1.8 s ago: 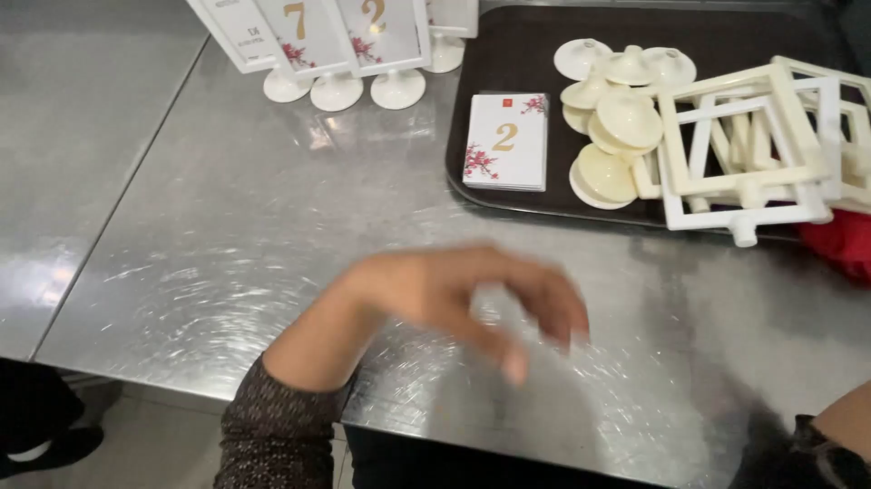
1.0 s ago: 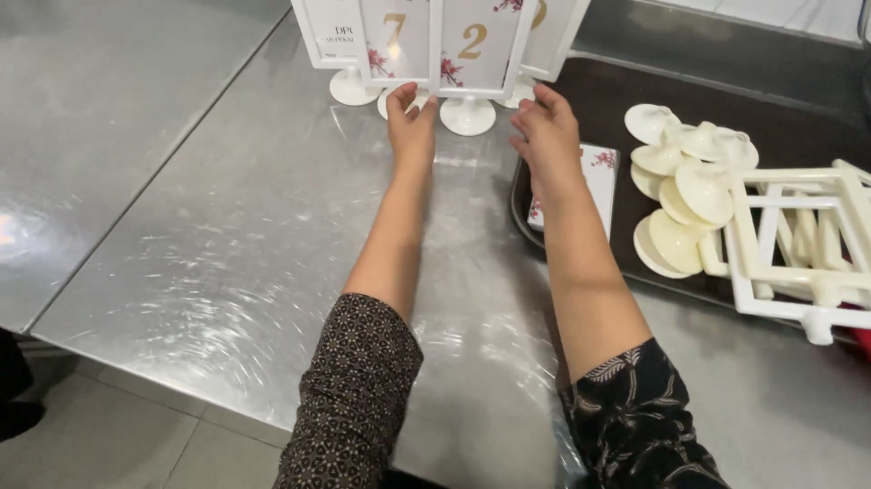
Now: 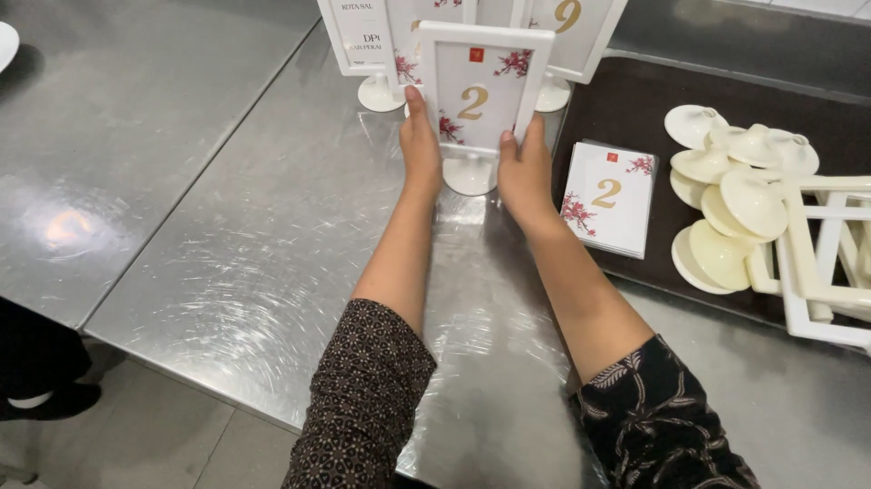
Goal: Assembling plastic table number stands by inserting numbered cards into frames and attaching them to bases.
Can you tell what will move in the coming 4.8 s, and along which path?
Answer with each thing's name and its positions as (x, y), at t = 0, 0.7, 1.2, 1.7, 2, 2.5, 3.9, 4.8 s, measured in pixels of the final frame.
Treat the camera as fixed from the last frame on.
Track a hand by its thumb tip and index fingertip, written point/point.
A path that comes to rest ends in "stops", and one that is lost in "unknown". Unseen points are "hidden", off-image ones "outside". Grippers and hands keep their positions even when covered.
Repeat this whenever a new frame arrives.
white stand with number 2 card: (475, 103) (231, 163) (251, 143) (269, 147) (249, 151) (217, 162) (185, 146) (185, 146)
white stand with number 7 card: (411, 41) (411, 41) (416, 33) (313, 85) (295, 105) (274, 115) (250, 111) (250, 111)
white stand with DPC text card: (359, 30) (359, 30) (359, 30) (359, 30) (359, 30) (359, 30) (345, 49) (298, 98)
left hand: (409, 89)/(444, 88) (152, 161)/(235, 165) (175, 134)/(248, 137) (197, 136)/(261, 155) (194, 129)/(252, 156) (110, 168)/(198, 157) (437, 147)/(424, 180) (442, 154)/(424, 183)
right hand: (509, 135)/(515, 122) (388, 237)/(379, 198) (450, 91)/(485, 58) (371, 144)/(370, 139) (349, 159)/(346, 155) (358, 184)/(340, 149) (386, 104)/(386, 94) (495, 84)/(524, 49)

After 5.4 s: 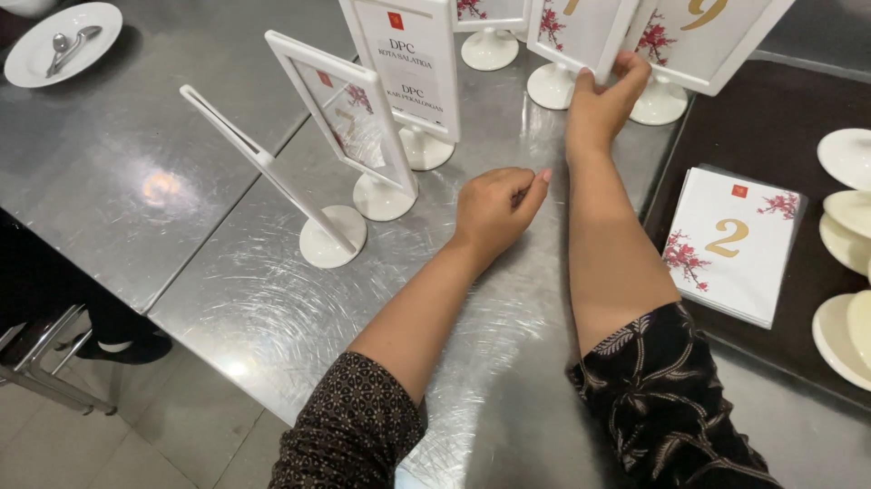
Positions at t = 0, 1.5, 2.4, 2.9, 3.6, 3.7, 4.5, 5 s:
white stand with number 1 card: (574, 16) (446, 59) (442, 41) stops
white stand with number 9 card: (705, 16) (705, 16) (622, 39) (510, 53) (507, 53) (506, 52) (513, 15) (513, 15)
white stand with number 5 card: hidden hidden hidden (678, 42) (678, 42) (678, 42) (695, 16) (689, 29)
left hand: (542, 176)/(511, 205) (539, 171)/(521, 201) (556, 186)/(521, 212) (553, 188)/(528, 212) (556, 186)/(529, 213) (556, 187)/(529, 213) (551, 183)/(518, 211) (551, 184)/(516, 212)
right hand: (591, 75)/(617, 59) (481, 109)/(477, 79) (653, 35)/(673, 10) (545, 75)/(552, 77) (538, 81)/(539, 58) (538, 83)/(538, 52) (709, 47)/outside (716, 28)/(732, 24)

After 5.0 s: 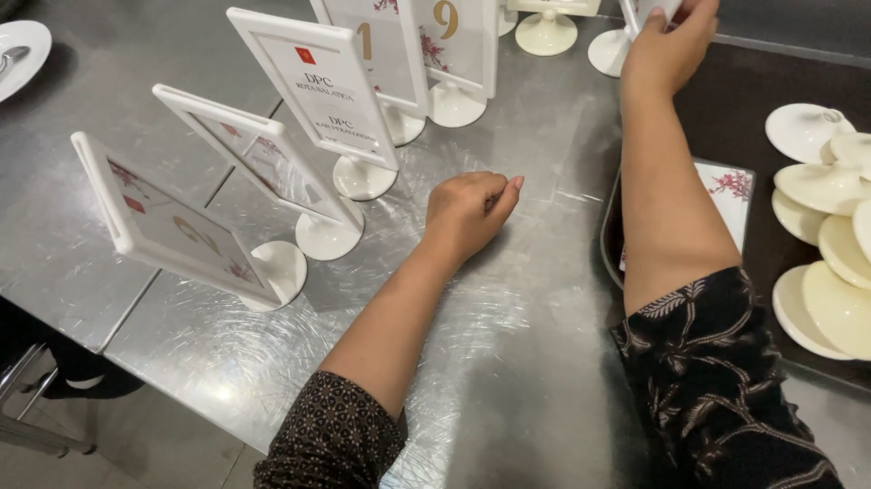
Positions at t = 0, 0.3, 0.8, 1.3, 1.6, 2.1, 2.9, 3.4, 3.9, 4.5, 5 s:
white stand with number 5 card: (637, 14) (618, 16) (526, 25) (547, 31) (571, 33) (450, 100) stops
cream plastic frame: (553, 5) (553, 5) (553, 5) (553, 5) (553, 5) (553, 5) (553, 5) (558, 6) (566, 7) (599, 182) outside
cream round base: (546, 33) (546, 33) (546, 33) (546, 33) (546, 33) (546, 33) (546, 33) (540, 40) (540, 59) (550, 290) (653, 479)
floral number 9 card: hidden hidden hidden hidden hidden hidden hidden hidden (561, 4) (585, 188) (837, 392)
left hand: (513, 180)/(482, 211) (514, 180)/(481, 210) (515, 179)/(483, 210) (514, 178)/(482, 208) (537, 209)/(508, 226) (533, 204)/(518, 195) (523, 193)/(504, 185) (523, 193)/(505, 185) (523, 193)/(505, 181) (499, 193)/(512, 174) (654, 328)/(633, 264)
right hand: (663, 11)/(678, 6) (613, 33)/(630, 24) (545, 43)/(550, 22) (592, 56)/(588, 16) (614, 49)/(605, 18) (499, 99)/(479, 97) (595, 54)/outside (567, 22)/outside (577, 42)/(587, 36) (570, 261)/(587, 241) (706, 388)/(694, 362)

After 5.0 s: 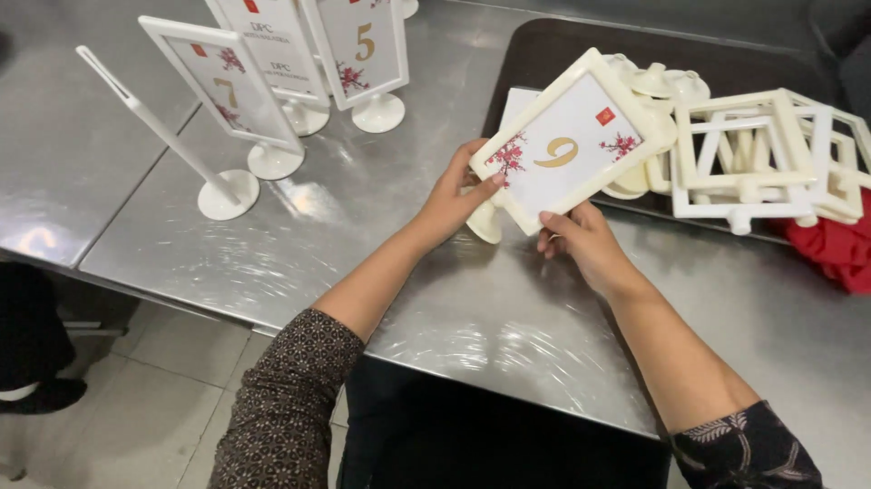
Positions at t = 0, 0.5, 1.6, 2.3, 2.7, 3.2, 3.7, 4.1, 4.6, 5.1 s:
cream plastic frame: (572, 143) (620, 138) (584, 196) (599, 198) (590, 202) (588, 181) (572, 175) (567, 173) (568, 180) (555, 180)
cream round base: (483, 221) (505, 172) (495, 171) (489, 173) (484, 178) (474, 151) (475, 159) (453, 156) stops
floral number 9 card: (562, 148) (613, 147) (578, 205) (582, 207) (578, 215) (574, 182) (565, 175) (556, 176) (558, 177) (549, 184)
left hand: (499, 171)/(487, 138) (523, 185)/(492, 118) (484, 173)/(507, 137) (476, 161)/(498, 140) (481, 146)/(501, 147) (474, 159)/(483, 129) (469, 169)/(475, 128) (447, 135)/(463, 118) (439, 133)/(457, 115) (449, 143)/(461, 114)
right hand: (542, 216)/(539, 208) (562, 208)/(557, 203) (645, 156)/(642, 169) (675, 187)/(653, 190) (654, 221)/(657, 220) (701, 183)/(609, 171) (615, 199)/(630, 152) (597, 206)/(618, 173) (613, 202)/(618, 173) (616, 202)/(631, 165)

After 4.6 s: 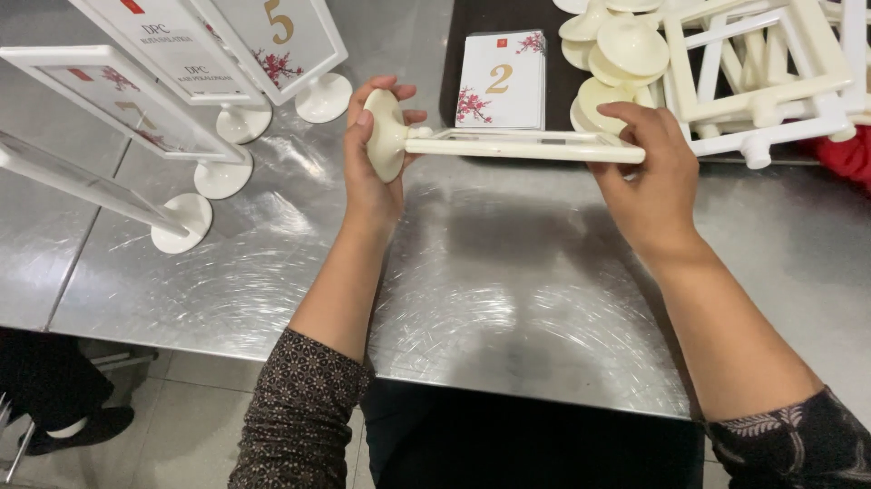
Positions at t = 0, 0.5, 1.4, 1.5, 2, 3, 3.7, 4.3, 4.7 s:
cream plastic frame: (528, 145) (512, 149) (537, 122) (539, 119) (481, 170) (514, 247) (503, 158) (516, 115) (508, 117)
cream round base: (386, 136) (383, 134) (399, 125) (391, 128) (429, 153) (492, 177) (618, 43) (639, 47) (639, 47)
floral number 9 card: (524, 139) (514, 149) (533, 132) (537, 128) (487, 175) (504, 249) (500, 163) (518, 125) (511, 127)
left hand: (368, 115)/(390, 86) (375, 128)/(389, 86) (348, 99)/(385, 90) (345, 98)/(378, 92) (395, 106)/(424, 98) (451, 136)/(487, 173) (421, 123)/(408, 107) (464, 149)/(466, 136) (458, 146)/(457, 132)
right hand: (596, 154)/(596, 118) (601, 152)/(613, 104) (593, 154)/(610, 119) (596, 154)/(615, 115) (543, 183)/(551, 148) (509, 192)/(484, 190) (651, 56)/(634, 38) (614, 95)/(591, 104) (611, 104)/(598, 104)

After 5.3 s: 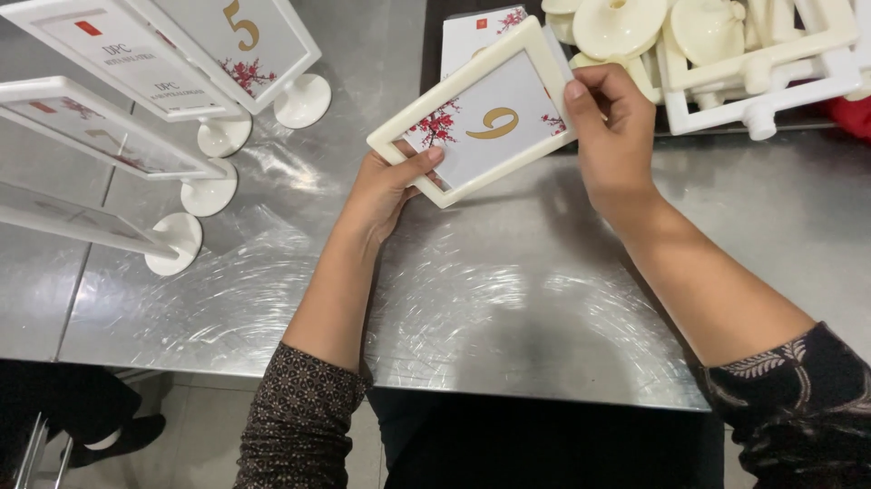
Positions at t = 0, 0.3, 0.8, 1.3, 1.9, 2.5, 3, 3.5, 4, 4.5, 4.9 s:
cream plastic frame: (476, 114) (483, 117) (460, 113) (449, 109) (374, 73) (362, 87) (404, 89) (323, 64) stops
floral number 9 card: (493, 120) (506, 116) (506, 90) (571, 37) (527, 71) (485, 136) (484, 134) (505, 32) (482, 59) (469, 61) (471, 61)
left hand: (440, 153)/(430, 154) (437, 141)/(440, 145) (395, 115)/(415, 129) (382, 110)/(405, 126) (307, 111)/(344, 167) (291, 120)/(341, 194) (309, 121)/(358, 192) (256, 119)/(318, 175) stops
right hand: (572, 82)/(567, 87) (590, 74)/(577, 82) (590, 71)/(595, 65) (612, 55)/(614, 43) (551, 102)/(555, 78) (518, 145)/(522, 142) (524, 140)/(531, 143) (546, 33)/outside (514, 55)/(520, 18) (458, 118)/(449, 70) (461, 111)/(453, 88)

